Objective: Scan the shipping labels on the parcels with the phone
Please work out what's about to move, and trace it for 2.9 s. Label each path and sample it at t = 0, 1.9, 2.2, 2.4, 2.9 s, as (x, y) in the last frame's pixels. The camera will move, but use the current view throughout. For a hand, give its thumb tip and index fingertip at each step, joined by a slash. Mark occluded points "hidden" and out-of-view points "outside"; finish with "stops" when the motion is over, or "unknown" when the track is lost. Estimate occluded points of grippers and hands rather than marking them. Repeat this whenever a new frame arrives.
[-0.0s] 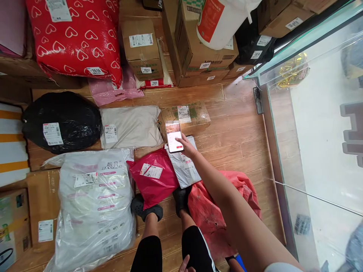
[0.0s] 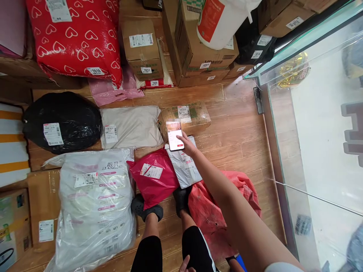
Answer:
smartphone: (175, 136) (184, 144) (184, 156) (182, 181) (183, 227)
left hand: (177, 232)/(179, 228) (186, 262)/(185, 255) (183, 268)/(183, 259) outside/(178, 267) outside
right hand: (177, 136)/(177, 132) (186, 160)/(185, 139) (188, 175)/(187, 150) (186, 198)/(184, 174) (189, 233)/(184, 218)

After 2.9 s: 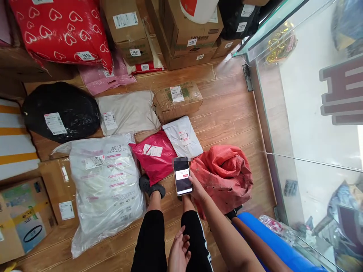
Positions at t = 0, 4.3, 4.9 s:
smartphone: (183, 176) (74, 166) (39, 226)
right hand: (188, 178)/(184, 172) (70, 182)/(82, 155) (30, 249)/(56, 200)

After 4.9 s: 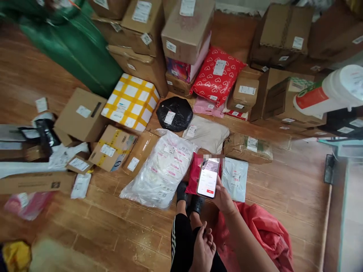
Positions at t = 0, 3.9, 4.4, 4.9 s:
smartphone: (208, 177) (85, 164) (59, 173) (72, 127)
left hand: (203, 226)/(204, 224) (101, 213)/(105, 214) (71, 196)/(80, 194) (75, 168)/(79, 161)
right hand: (215, 185)/(212, 170) (74, 176)/(96, 158) (48, 188)/(73, 164) (66, 133)/(78, 125)

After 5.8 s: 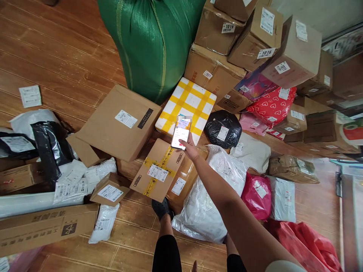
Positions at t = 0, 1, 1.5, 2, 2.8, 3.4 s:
smartphone: (181, 131) (180, 162) (175, 183) (151, 188) outside outside
left hand: (161, 200)/(166, 191) (167, 195)/(170, 193) unknown
right hand: (179, 141)/(183, 129) (181, 181)/(182, 156) (177, 204)/(178, 172) (142, 221)/(157, 178) outside outside/(118, 256)

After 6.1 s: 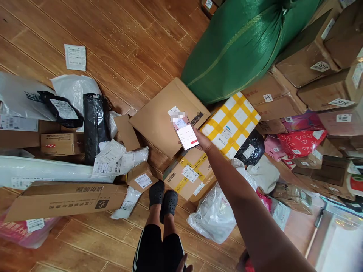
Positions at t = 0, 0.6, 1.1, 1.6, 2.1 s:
smartphone: (185, 131) (187, 131) (185, 138) (185, 148) (183, 155)
left hand: (161, 185)/(163, 184) (167, 192)/(169, 191) (160, 187)/(163, 181) (164, 200)/(164, 191) (164, 201)/(162, 193)
right hand: (193, 126)/(184, 129) (195, 126)/(186, 127) (189, 152)/(185, 132) (186, 154)/(187, 141) (186, 173)/(185, 147)

